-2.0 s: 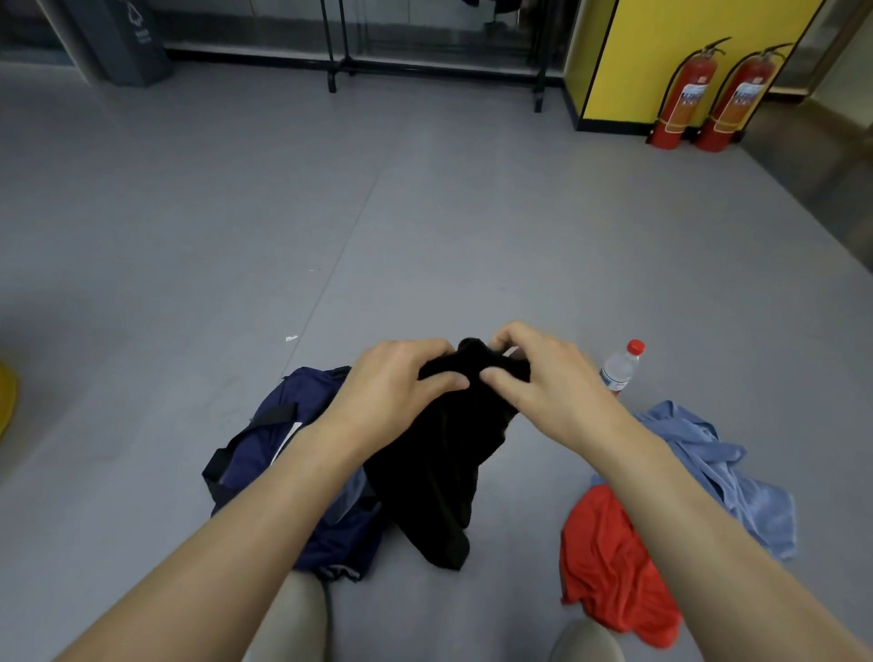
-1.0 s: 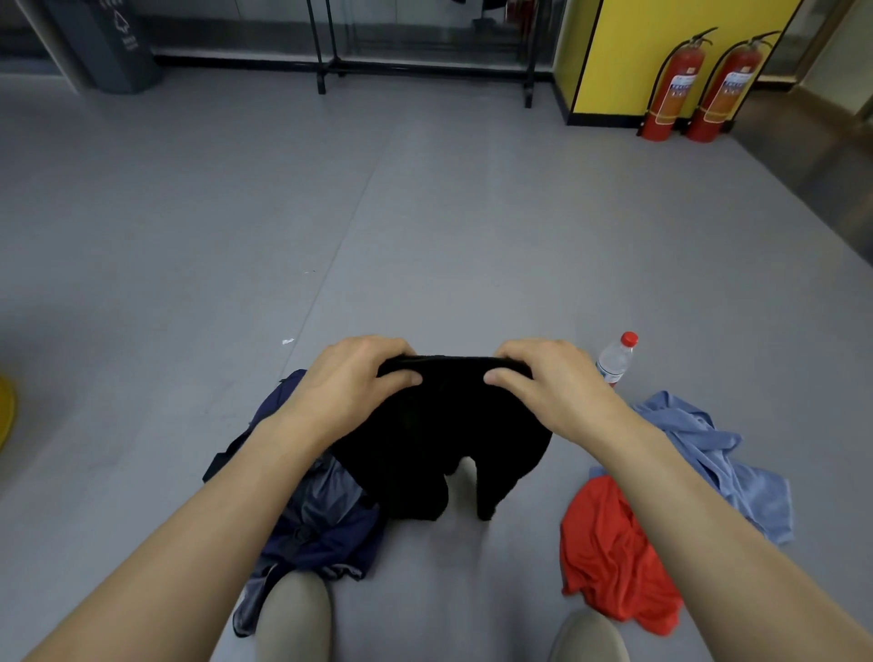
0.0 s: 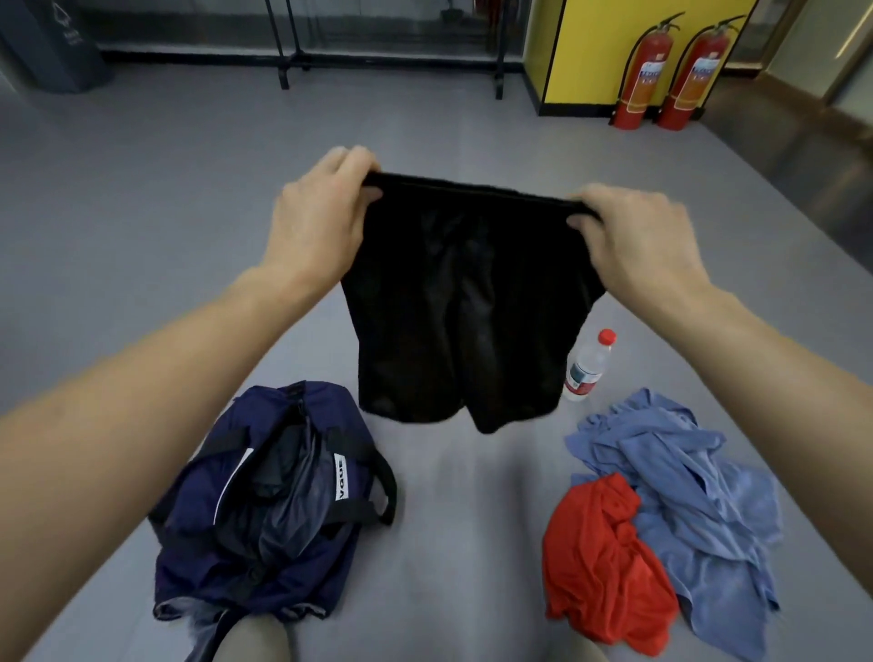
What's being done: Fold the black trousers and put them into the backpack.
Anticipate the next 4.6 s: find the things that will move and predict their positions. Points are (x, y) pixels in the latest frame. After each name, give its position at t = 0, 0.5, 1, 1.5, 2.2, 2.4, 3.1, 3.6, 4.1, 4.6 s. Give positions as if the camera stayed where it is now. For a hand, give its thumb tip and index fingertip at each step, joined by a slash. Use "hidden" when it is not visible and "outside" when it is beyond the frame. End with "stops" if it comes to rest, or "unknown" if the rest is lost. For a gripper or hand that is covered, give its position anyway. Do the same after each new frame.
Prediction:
black shorts with red stripes: (467, 298) (479, 412) (470, 492) (463, 502) (429, 489) (420, 501) (486, 465) (473, 483) (475, 477) (476, 465)
left hand: (368, 187)/(368, 177) (389, 495)/(422, 470) (434, 611)/(421, 589) (575, 592)/(552, 531) (427, 586)/(428, 514) (395, 619)/(386, 540) (461, 525)/(468, 491) (455, 588)/(468, 561) (461, 598)/(462, 565) (474, 559)/(472, 541)
right hand: (578, 213)/(572, 208) (552, 483)/(546, 474) (522, 532)/(519, 532) (562, 425)/(575, 420) (419, 387)/(414, 379) (390, 432)/(388, 415) (479, 566)/(483, 524) (502, 607)/(481, 568) (487, 597)/(485, 567) (490, 558)/(488, 543)

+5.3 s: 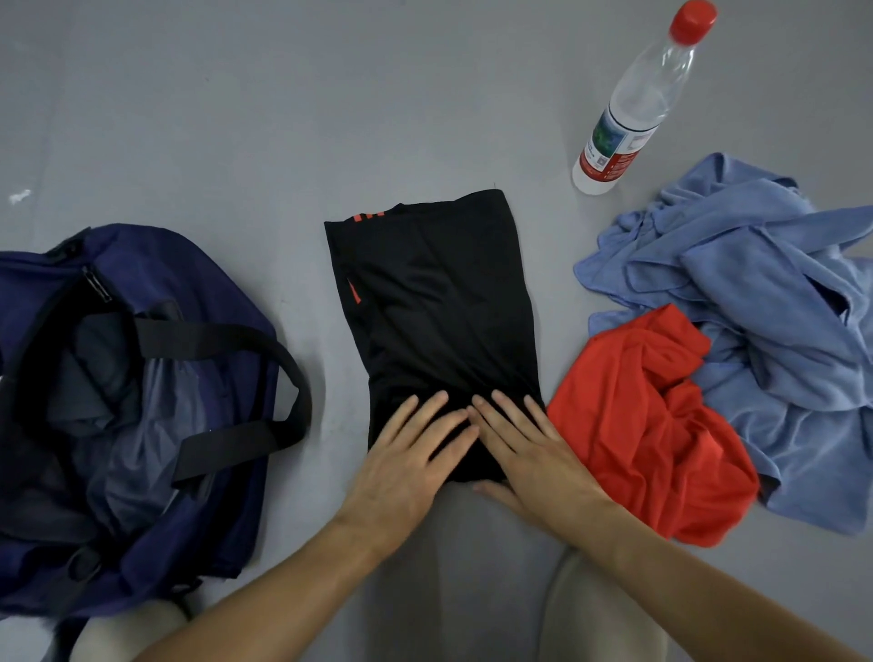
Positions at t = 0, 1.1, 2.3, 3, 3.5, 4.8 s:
black shorts with red stripes: (443, 334) (430, 345) (421, 338) (436, 371) (428, 364) (445, 387)
left hand: (444, 452)/(470, 420) (418, 415)/(422, 398) (411, 399)/(419, 370) (417, 396)/(394, 386) (417, 426)/(403, 366) (424, 408)/(430, 356)
right hand: (476, 480)/(476, 412) (495, 438)/(467, 413) (460, 443)/(455, 377) (475, 394)/(506, 370) (479, 419)/(466, 367) (472, 420)/(468, 359)

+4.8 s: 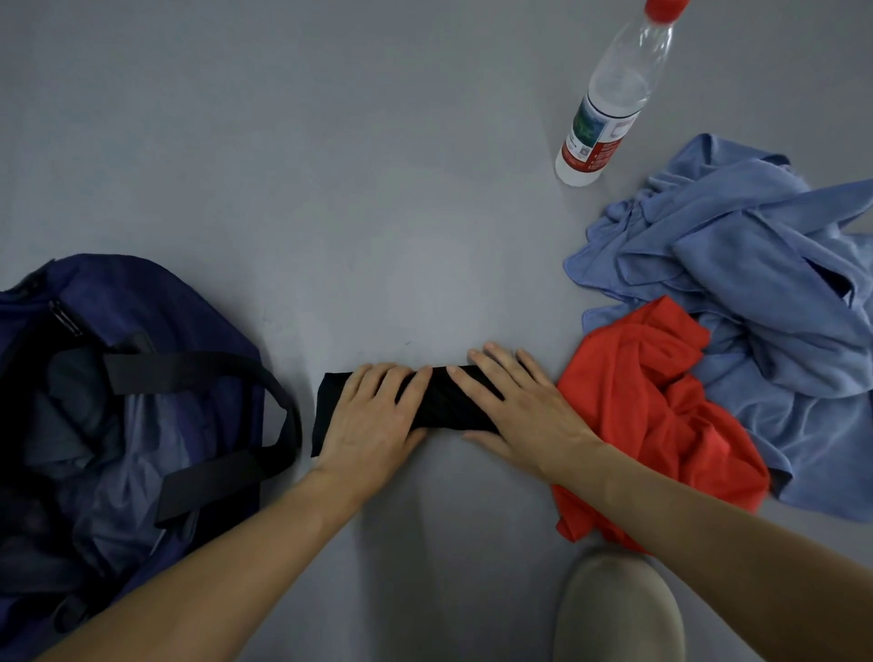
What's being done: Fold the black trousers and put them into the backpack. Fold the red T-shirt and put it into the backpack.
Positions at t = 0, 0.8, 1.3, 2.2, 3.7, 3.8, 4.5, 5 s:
black shorts with red stripes: (436, 400) (93, 319) outside outside outside outside hidden hidden
red T-shirt: (660, 416) (660, 416) (660, 416) (660, 416) (660, 416) (660, 416) (660, 416) (645, 392)
left hand: (417, 421)/(420, 367) (71, 197)/(101, 165) outside (10, 586)/outside outside outside (574, 449)/(578, 327) (551, 457)/(588, 357)
right hand: (468, 430)/(460, 367) (180, 294)/(254, 195) outside (46, 533)/(10, 443) outside outside (623, 439)/(652, 362) (644, 432)/(630, 380)

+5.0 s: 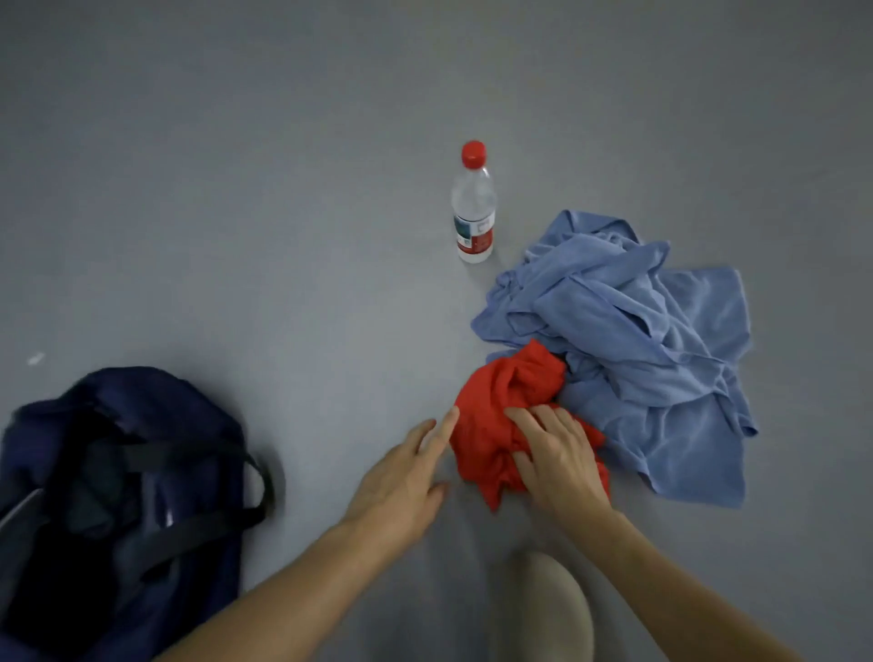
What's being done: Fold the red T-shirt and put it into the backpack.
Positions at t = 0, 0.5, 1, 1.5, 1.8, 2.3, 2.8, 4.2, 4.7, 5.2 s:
red T-shirt: (516, 420) outside outside outside outside outside outside outside outside outside
left hand: (448, 479)/(453, 402) outside outside outside outside outside outside outside outside outside
right hand: (520, 452)/(510, 413) outside/(34, 350) unknown

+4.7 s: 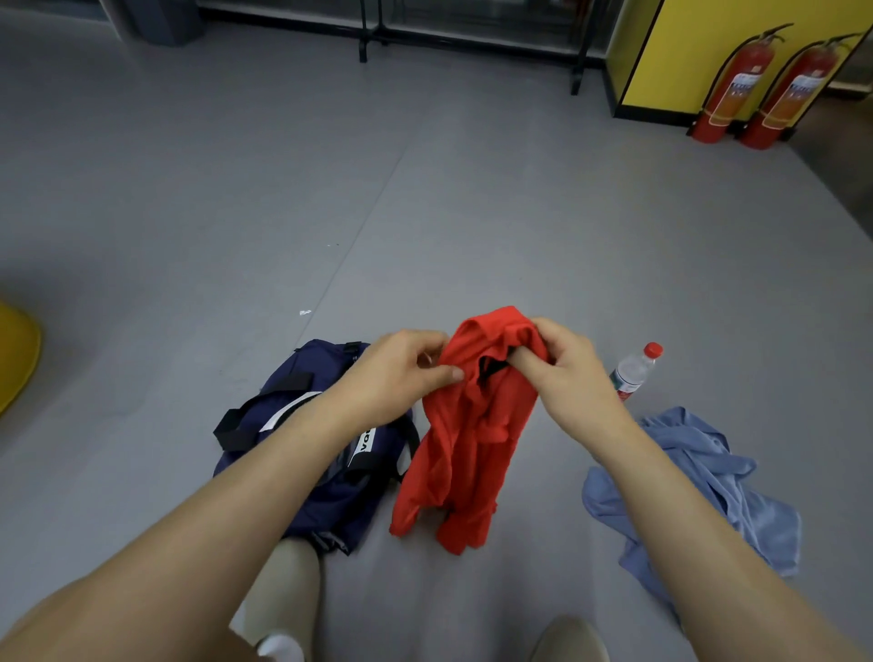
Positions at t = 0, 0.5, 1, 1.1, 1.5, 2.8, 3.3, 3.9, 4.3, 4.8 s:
red T-shirt: (471, 426) (445, 449) (461, 462) (456, 464) (475, 427) (488, 418) (547, 263) (504, 415) (499, 450) (496, 441)
left hand: (462, 371)/(461, 369) (481, 353)/(476, 354) (483, 385)/(487, 394) (478, 386)/(490, 396) (442, 404)/(429, 393) (409, 332)/(411, 327) (469, 134)/(485, 128) (418, 492)/(461, 467) (441, 537)/(464, 512) (572, 489)/(580, 455)
right hand: (504, 346)/(498, 346) (472, 366)/(478, 375) (496, 402)/(488, 396) (481, 406)/(481, 402) (559, 334)/(554, 339) (589, 357)/(593, 363) (693, 181)/(689, 173) (565, 506)/(551, 493) (547, 553)/(537, 546) (589, 462)/(597, 461)

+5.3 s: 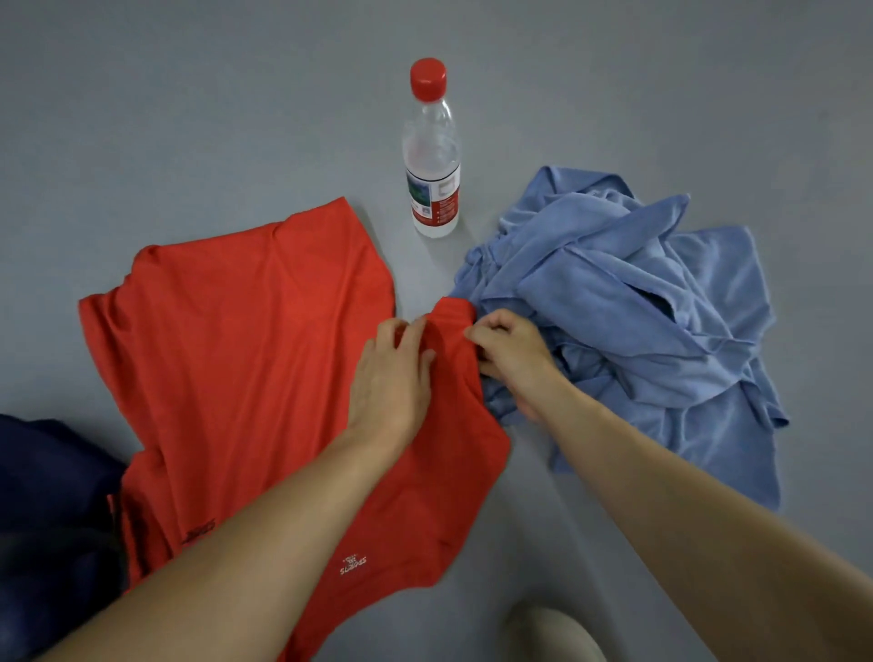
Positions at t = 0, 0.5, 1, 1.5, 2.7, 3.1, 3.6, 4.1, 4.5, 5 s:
red T-shirt: (293, 403) (315, 404) (312, 404) (280, 412) (293, 425) (310, 417) (288, 419) (312, 418) (308, 464) (313, 431)
left hand: (427, 351)/(418, 317) (456, 305)/(456, 298) (447, 298)/(455, 282) (386, 354)/(407, 351) (77, 545)/(65, 511) (81, 547)/(64, 544) (275, 577)/(269, 531) (281, 504)/(260, 452) (263, 601)/(241, 536) (140, 293)/(127, 266)
right hand: (465, 333)/(475, 336) (453, 332)/(469, 335) (521, 362)/(548, 378) (408, 453)/(418, 450) (398, 476)/(415, 422) (150, 525)/(162, 487) (230, 483)/(238, 492) (378, 482)/(375, 433) (404, 572)/(417, 496) (291, 314)/(275, 289)

